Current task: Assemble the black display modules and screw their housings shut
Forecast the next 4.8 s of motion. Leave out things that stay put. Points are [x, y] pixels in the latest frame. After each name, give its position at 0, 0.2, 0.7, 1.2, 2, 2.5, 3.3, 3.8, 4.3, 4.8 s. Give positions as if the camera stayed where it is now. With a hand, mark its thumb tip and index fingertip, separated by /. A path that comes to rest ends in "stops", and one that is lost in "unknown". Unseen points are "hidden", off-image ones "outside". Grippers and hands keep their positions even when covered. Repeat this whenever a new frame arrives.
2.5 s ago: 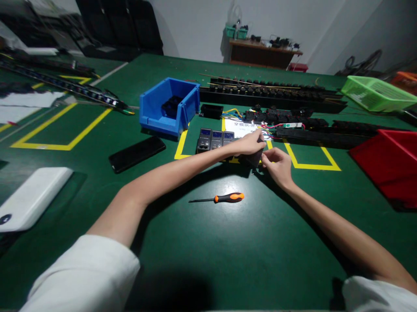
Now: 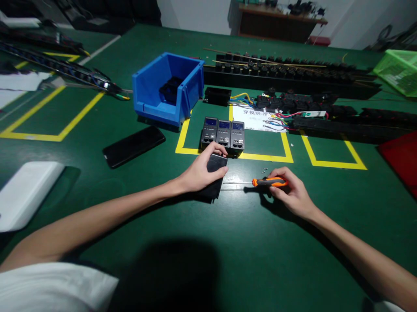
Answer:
orange and black screwdriver: [259, 183] [260, 179] [260, 179] [261, 179] [260, 179] [260, 181] [259, 178] [248, 180] stops
right hand: [270, 187]/[271, 180] [270, 185]/[272, 178] [271, 184]/[272, 177] [271, 184]/[272, 177] [271, 185]/[271, 178] [269, 189]/[265, 175] [264, 185]/[266, 180] [224, 180]/[223, 181] stops

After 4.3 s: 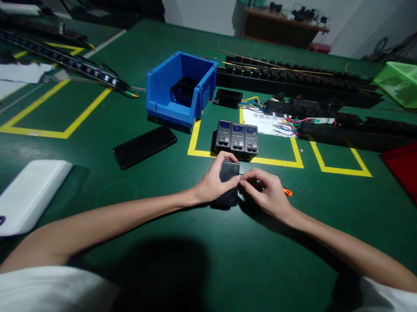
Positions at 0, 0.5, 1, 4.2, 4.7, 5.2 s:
black display module: [227, 185] [227, 184] [227, 185] [270, 141] stops
right hand: [241, 182]/[241, 184] [242, 182]/[241, 185] [245, 185]/[246, 186] [262, 161]/[268, 131] stops

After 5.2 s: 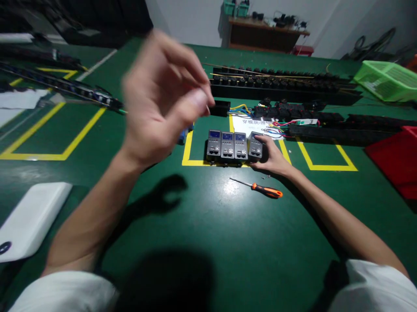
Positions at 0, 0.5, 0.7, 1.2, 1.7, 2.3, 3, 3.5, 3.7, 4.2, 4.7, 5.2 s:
black display module: [256, 146] [254, 148] [254, 148] [247, 148] stops
black display module housing: [214, 145] [213, 146] [212, 146] [206, 148] [206, 147] [200, 150] [211, 186] [217, 191] [217, 191] [218, 191] [209, 192] [192, 189]
left hand: [214, 113]/[215, 88] [220, 167]/[223, 131] [219, 163]/[220, 130] [214, 164]/[214, 133] [211, 164]/[210, 131] [209, 170]/[203, 134] [217, 207]/[217, 169] [223, 212]/[225, 174] [223, 213]/[224, 175] [218, 212]/[222, 178] [216, 216]/[214, 172] [191, 207]/[194, 167]
right hand: [253, 165]/[256, 137] [253, 168]/[253, 137] [253, 168]/[252, 137] [246, 167]/[244, 135] [245, 167]/[250, 133] [259, 144]/[255, 131] [259, 163]/[255, 157] [239, 217]/[229, 210] [236, 213]/[226, 203] stops

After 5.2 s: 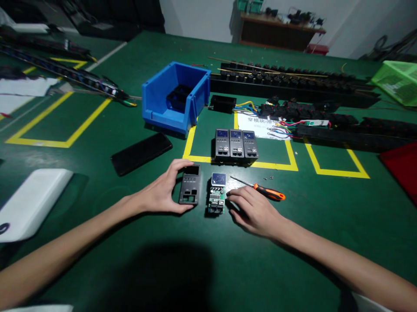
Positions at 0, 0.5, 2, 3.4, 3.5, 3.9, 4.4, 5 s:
black display module housing: [190, 185] hidden [193, 177] hidden hidden [193, 190] stops
green circuit board with display: [217, 192] [218, 194] [223, 207] [217, 191] stops
left hand: [189, 204]/[193, 163] [215, 219]/[229, 175] [222, 233]/[229, 192] [218, 210]/[226, 175] [219, 214]/[226, 175] [199, 195]/[202, 173] [203, 207]/[208, 173] [202, 211]/[208, 175]
right hand: [232, 212]/[226, 202] [233, 212]/[224, 200] [231, 229]/[231, 181] [235, 213]/[235, 202] [237, 216]/[240, 215] [236, 227]/[250, 232] [234, 228]/[247, 230] [233, 216]/[234, 213]

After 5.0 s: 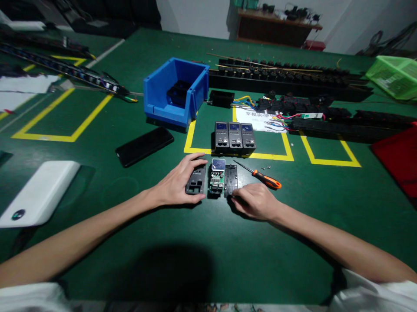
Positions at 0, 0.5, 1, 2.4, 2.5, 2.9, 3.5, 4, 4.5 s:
black display module housing: [197, 179] [196, 178] [196, 177] [208, 180] [208, 179] [208, 173] stops
left hand: [204, 197]/[208, 163] [203, 198]/[207, 161] [203, 199]/[205, 159] [213, 196]/[222, 173] [213, 196]/[222, 173] [211, 193]/[222, 174] stops
right hand: [233, 200]/[234, 198] [237, 188]/[236, 178] [239, 185]/[237, 179] [230, 201]/[228, 176] [227, 207]/[226, 175] [227, 198]/[226, 176] [226, 198]/[225, 176] [226, 198]/[224, 175] [227, 198]/[220, 177]

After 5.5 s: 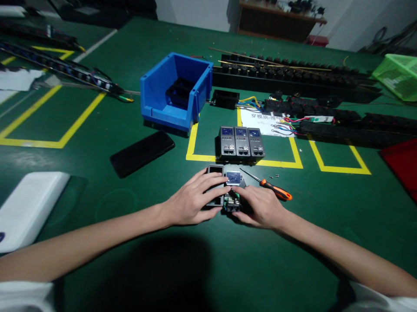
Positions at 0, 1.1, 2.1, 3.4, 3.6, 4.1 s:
left hand: [217, 207]/[230, 189] [217, 207]/[232, 188] [218, 217]/[233, 191] [159, 157]/[146, 138] [159, 158]/[147, 138] [155, 152]/[141, 135]
right hand: [234, 213]/[233, 190] [235, 213]/[233, 189] [236, 215]/[236, 198] [255, 216]/[254, 207] stops

